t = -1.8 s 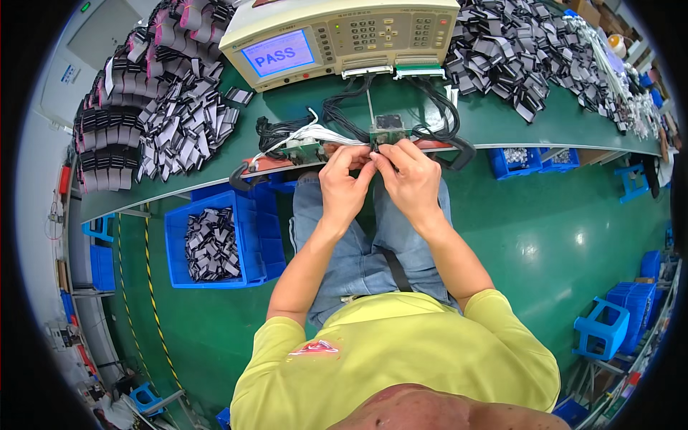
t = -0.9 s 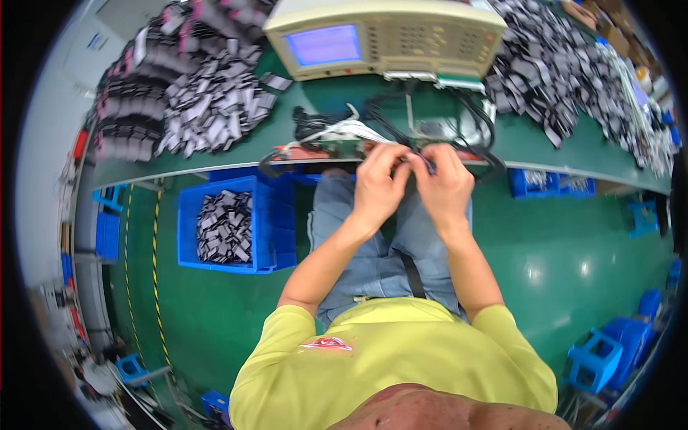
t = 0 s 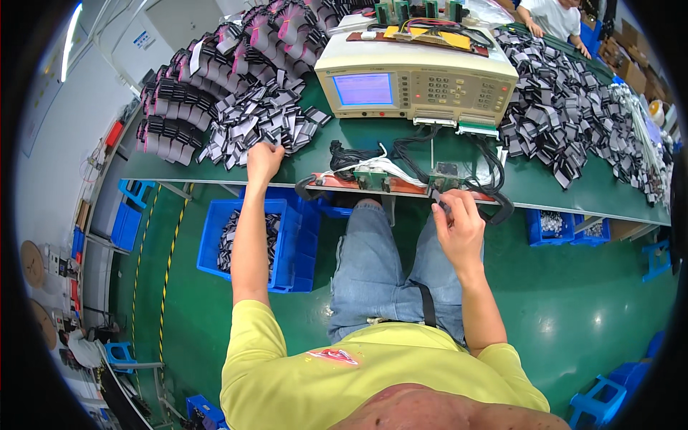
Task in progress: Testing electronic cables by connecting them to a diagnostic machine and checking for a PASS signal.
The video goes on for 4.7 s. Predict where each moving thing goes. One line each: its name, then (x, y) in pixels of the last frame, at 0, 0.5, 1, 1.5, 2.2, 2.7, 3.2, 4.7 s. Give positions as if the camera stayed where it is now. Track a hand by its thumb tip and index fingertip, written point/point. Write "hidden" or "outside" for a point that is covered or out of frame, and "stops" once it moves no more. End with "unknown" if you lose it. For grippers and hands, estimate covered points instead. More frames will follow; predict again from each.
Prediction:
grey ribbon cable with black connectors: (439, 199) (436, 198) (433, 196) (431, 243) hidden hidden hidden hidden
grey ribbon cable with black connectors: (270, 143) (324, 133) (330, 143) (330, 141) (372, 177) (428, 243) (430, 246) (432, 197)
left hand: (280, 149)/(275, 151) (324, 141)/(321, 133) (332, 145)/(329, 145) (328, 155)/(325, 155) (375, 199)/(363, 193) (406, 254)/(416, 231) (421, 252)/(421, 231) (416, 204)/(411, 189)
right hand: (436, 206)/(443, 200) (434, 201)/(446, 198) (430, 205)/(442, 207) (437, 255)/(447, 261) (422, 238)/(430, 205) (439, 240)/(441, 234) (447, 254)/(447, 242) (452, 197)/(462, 195)

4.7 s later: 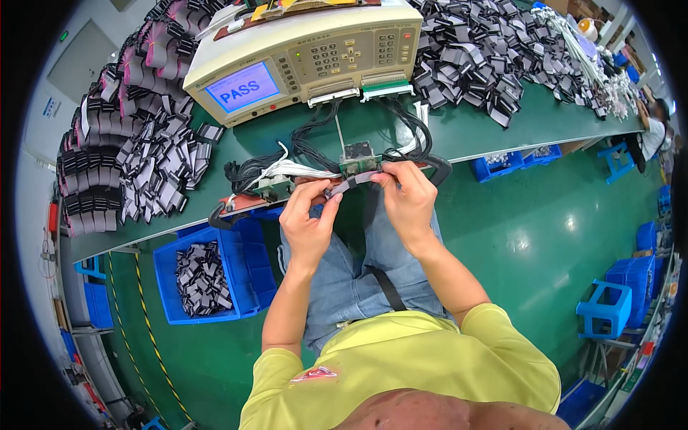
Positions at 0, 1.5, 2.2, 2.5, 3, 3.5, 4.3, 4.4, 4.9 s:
grey ribbon cable with black connectors: (353, 182) (350, 176) (359, 178) (362, 183) (361, 183) (358, 184) (409, 219) (459, 199) (530, 89)
grey ribbon cable with black connectors: hidden hidden hidden (162, 195) (173, 175) (209, 165) (206, 169) (207, 170) (211, 177)
left hand: (337, 195)/(326, 181) (350, 185)/(343, 174) (268, 177)/(260, 176) (167, 197)/(154, 191) (174, 186)/(159, 178) (207, 163)/(193, 153) (198, 165)/(191, 158) (196, 167)/(189, 160) (197, 174)/(189, 166)
right hand: (375, 175)/(386, 169) (351, 179)/(360, 178) (359, 182)/(372, 176) (369, 185)/(375, 177) (366, 190)/(370, 181) (358, 194)/(367, 187) (407, 235)/(424, 237) (455, 209)/(467, 212) (525, 99)/(536, 88)

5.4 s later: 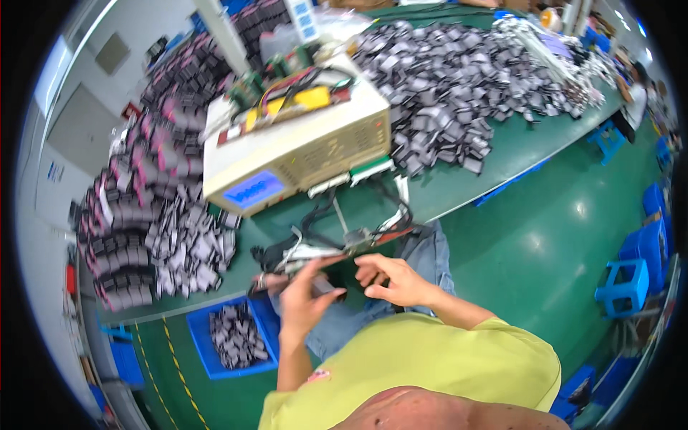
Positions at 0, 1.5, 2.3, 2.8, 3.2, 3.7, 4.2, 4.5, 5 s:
grey ribbon cable with black connectors: (325, 288) (366, 266) (360, 261) (361, 261) (361, 261) (361, 259) (358, 279) (359, 262) (356, 258)
left hand: (332, 291)/(310, 261) (352, 276)/(344, 272) (349, 276)/(340, 266) (351, 279)/(343, 270) (350, 278)/(343, 270) (351, 274)/(344, 265) (358, 281)/(352, 271) (359, 268)/(348, 260) (357, 264)/(349, 258)
right hand: (365, 289)/(361, 262) (381, 264)/(385, 252) (376, 254)/(382, 246) (377, 256)/(383, 248) (376, 256)/(383, 248) (377, 249)/(384, 243) (359, 285)/(364, 271) (360, 267)/(362, 261) (358, 262)/(360, 258)

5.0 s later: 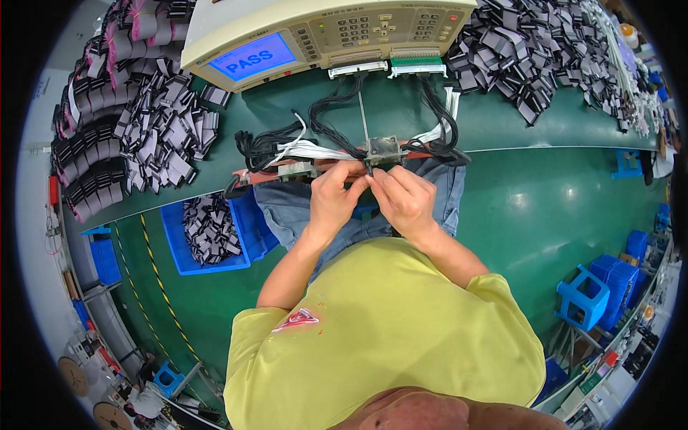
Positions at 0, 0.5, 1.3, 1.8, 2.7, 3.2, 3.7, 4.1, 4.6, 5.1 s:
grey ribbon cable with black connectors: (369, 171) (370, 169) (381, 174) (377, 173) (369, 150) (454, 165) (572, 67) hidden hidden hidden
grey ribbon cable with black connectors: hidden hidden (186, 170) (198, 167) hidden hidden (178, 174) (340, 194) (378, 203) (388, 210)
left hand: (367, 176)/(359, 168) (367, 171)/(360, 166) (197, 170)/(183, 176) (206, 167)/(195, 168) (206, 144)/(198, 149) (207, 131)/(199, 134) (187, 178)/(180, 177) (355, 227)/(340, 207) (357, 215)/(356, 181) (373, 226)/(369, 213)
right hand: (372, 178)/(377, 174) (372, 172)/(383, 174) (384, 184)/(388, 178) (378, 184)/(382, 177) (355, 180)/(370, 171) (449, 178)/(455, 190) (558, 71)/(573, 67) (371, 244)/(374, 202) (402, 206)/(401, 190) (388, 220)/(394, 208)

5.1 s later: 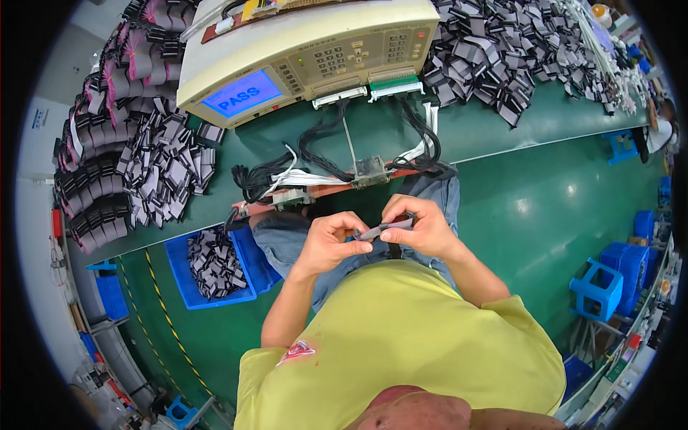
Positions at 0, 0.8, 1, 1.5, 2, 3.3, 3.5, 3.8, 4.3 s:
grey ribbon cable with black connectors: (382, 229) (368, 199) (364, 196) (365, 191) (360, 214) (361, 194) stops
left hand: (369, 246)/(364, 233) (351, 212)/(342, 199) (349, 209)/(339, 198) (349, 207)/(340, 195) (354, 220)/(351, 209) (358, 197)/(351, 188) (358, 197)/(352, 189) (359, 199)/(354, 193) (364, 198)/(356, 193)
right hand: (382, 238)/(387, 226) (388, 198)/(397, 189) (386, 194)/(396, 186) (386, 186)/(395, 180) (361, 223)/(368, 203) (363, 199)/(368, 192) stops

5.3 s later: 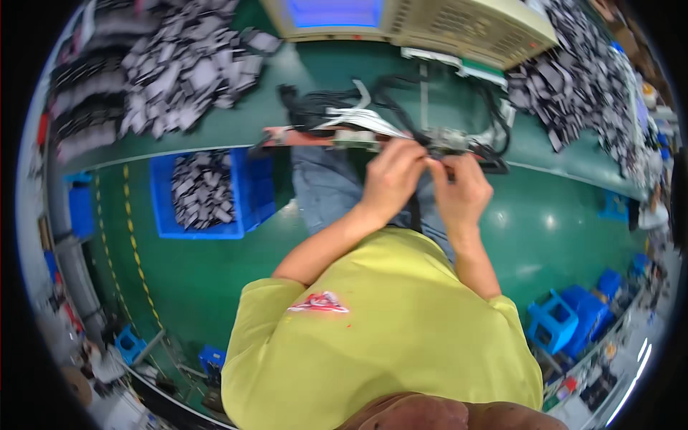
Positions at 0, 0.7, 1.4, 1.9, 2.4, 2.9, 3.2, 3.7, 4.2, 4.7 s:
grey ribbon cable with black connectors: (433, 157) (438, 166) (434, 164) (425, 149) (462, 200) (541, 115) hidden hidden hidden hidden
grey ribbon cable with black connectors: hidden hidden (197, 57) (220, 114) (350, 211) (385, 209) (405, 217) (433, 213) (427, 202) (429, 160)
left hand: (422, 162)/(420, 152) (199, 121)/(187, 107) (199, 57)/(201, 45) (205, 114)/(201, 102) (357, 197)/(358, 185) (382, 217)/(396, 208) (408, 224)/(413, 206) (424, 215)/(430, 200) (414, 205)/(404, 196) (409, 164)/(407, 145)
right hand: (429, 160)/(443, 165) (434, 177)/(443, 166) (427, 173)/(437, 163) (420, 158)/(432, 161) (461, 204)/(475, 214) (528, 124)/(543, 111) (405, 236)/(412, 201) (430, 220)/(437, 185) (443, 210)/(446, 196) (451, 160)/(461, 151)

